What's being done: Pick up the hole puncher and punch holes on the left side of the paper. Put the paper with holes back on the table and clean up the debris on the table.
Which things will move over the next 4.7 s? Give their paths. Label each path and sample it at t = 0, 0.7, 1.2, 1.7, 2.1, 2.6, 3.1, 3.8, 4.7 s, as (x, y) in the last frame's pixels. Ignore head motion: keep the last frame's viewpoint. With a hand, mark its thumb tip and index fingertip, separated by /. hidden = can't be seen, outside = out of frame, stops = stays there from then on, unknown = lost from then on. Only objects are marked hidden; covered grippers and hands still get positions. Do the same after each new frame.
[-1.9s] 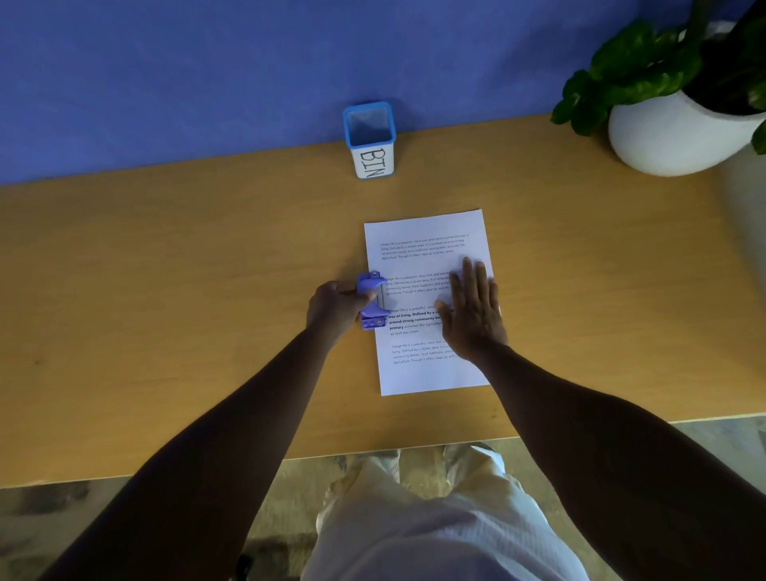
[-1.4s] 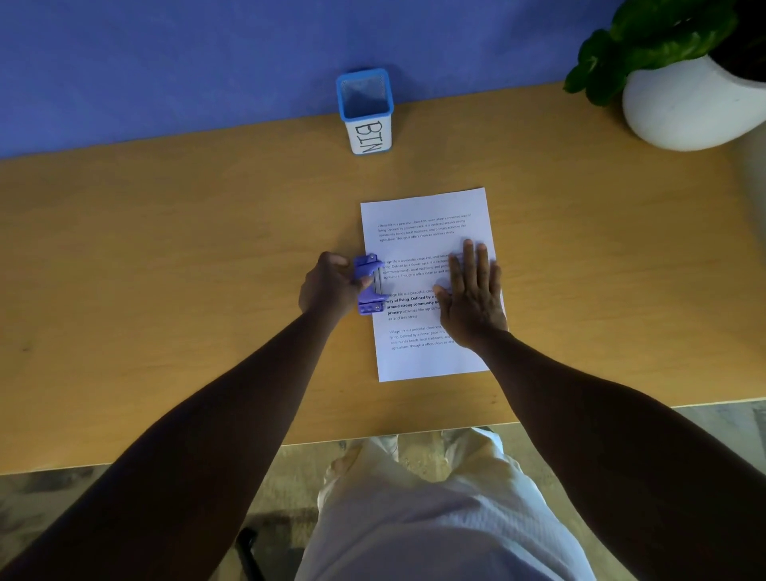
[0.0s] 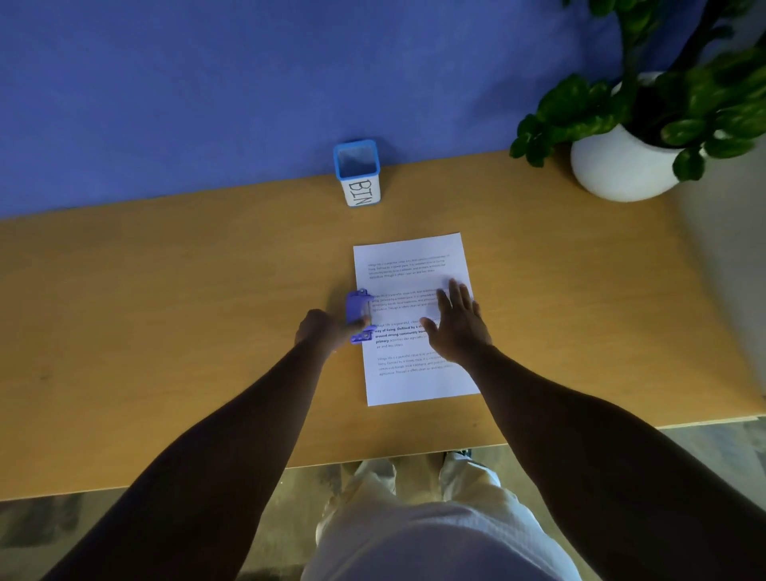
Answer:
purple hole puncher: (359, 315) (377, 330) stops
printed white paper sheet: (416, 316) (425, 316) (445, 315) (442, 289) (438, 280) (421, 244) (429, 236) (436, 229) (449, 247)
left hand: (375, 317)/(339, 339) (386, 346)/(365, 359) (413, 339)/(407, 336) (393, 316)/(401, 305) (386, 308)/(398, 295) (385, 279)/(385, 274) (368, 235)/(373, 262) (398, 252)/(397, 243) (414, 273)/(408, 268)
right hand: (424, 317)/(442, 286) (446, 322)/(462, 294) (461, 320)/(479, 293) (482, 291)/(506, 281) (484, 282)/(492, 279) (471, 260)/(477, 251) (483, 251)/(489, 240) (486, 249)/(495, 239) (496, 264)/(495, 251)

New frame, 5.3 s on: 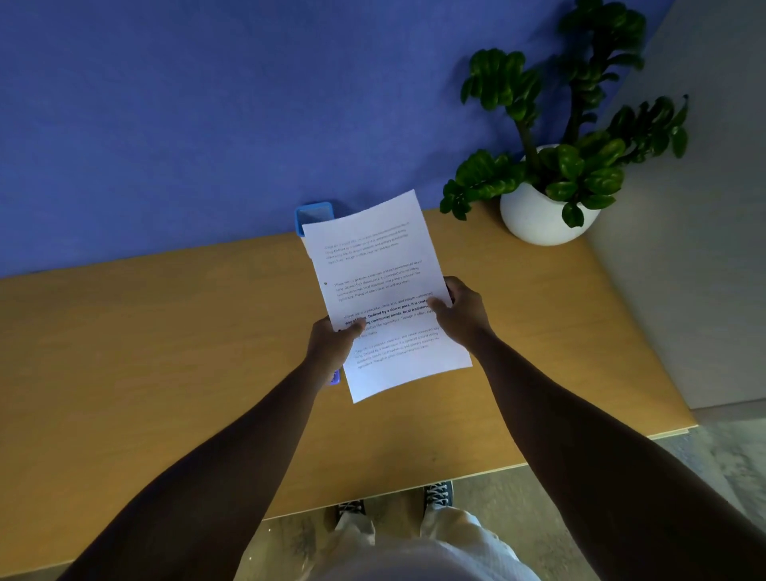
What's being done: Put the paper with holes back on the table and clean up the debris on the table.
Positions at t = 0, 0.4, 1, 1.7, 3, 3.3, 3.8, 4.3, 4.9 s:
purple hole puncher: (335, 377) (335, 377) (335, 377) (335, 377) (335, 377) (335, 377) (335, 377) (323, 356) (311, 353)
printed white paper sheet: (385, 296) (412, 303) (449, 278) (464, 269) stops
left hand: (362, 320)/(361, 319) (376, 313)/(374, 311) (407, 283)/(409, 285) (426, 270)/(423, 271) (362, 290)/(354, 275) (337, 306)/(325, 285) (308, 337)/(300, 337) (308, 344)/(307, 355) (296, 340)/(297, 350)
right hand: (432, 297)/(431, 284) (465, 304)/(450, 288) (503, 276)/(494, 264) (514, 259)/(508, 253) (419, 285)/(431, 267) (384, 307)/(396, 286) (363, 345)/(370, 316) (362, 357)/(368, 332) (362, 357)/(370, 335)

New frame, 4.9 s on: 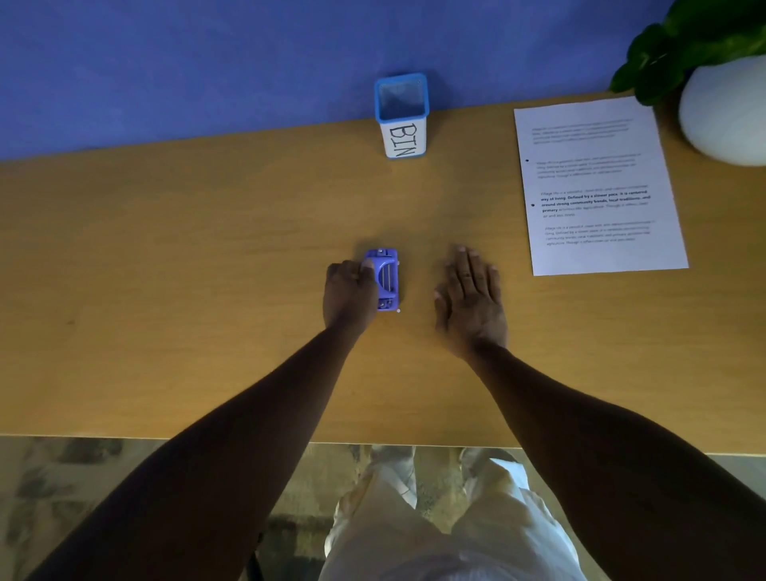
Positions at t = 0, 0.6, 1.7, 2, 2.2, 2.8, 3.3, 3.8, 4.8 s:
purple hole puncher: (383, 279) (279, 282) (277, 271) (271, 286) stops
left hand: (364, 260)/(365, 272) (260, 264)/(262, 276) (291, 260)/(277, 253) (374, 291)/(370, 288) (400, 312)/(395, 299) (404, 319)/(396, 308) (396, 309)/(396, 310) (387, 294)/(387, 293) (381, 83)/(390, 87)
right hand: (441, 291)/(453, 264) (441, 292)/(454, 263) (433, 283)/(444, 267) (413, 269)/(414, 266) (402, 263)/(402, 261) (405, 265)/(403, 255) (414, 264)/(409, 254) (418, 243)/(419, 248) (418, 92)/(413, 91)

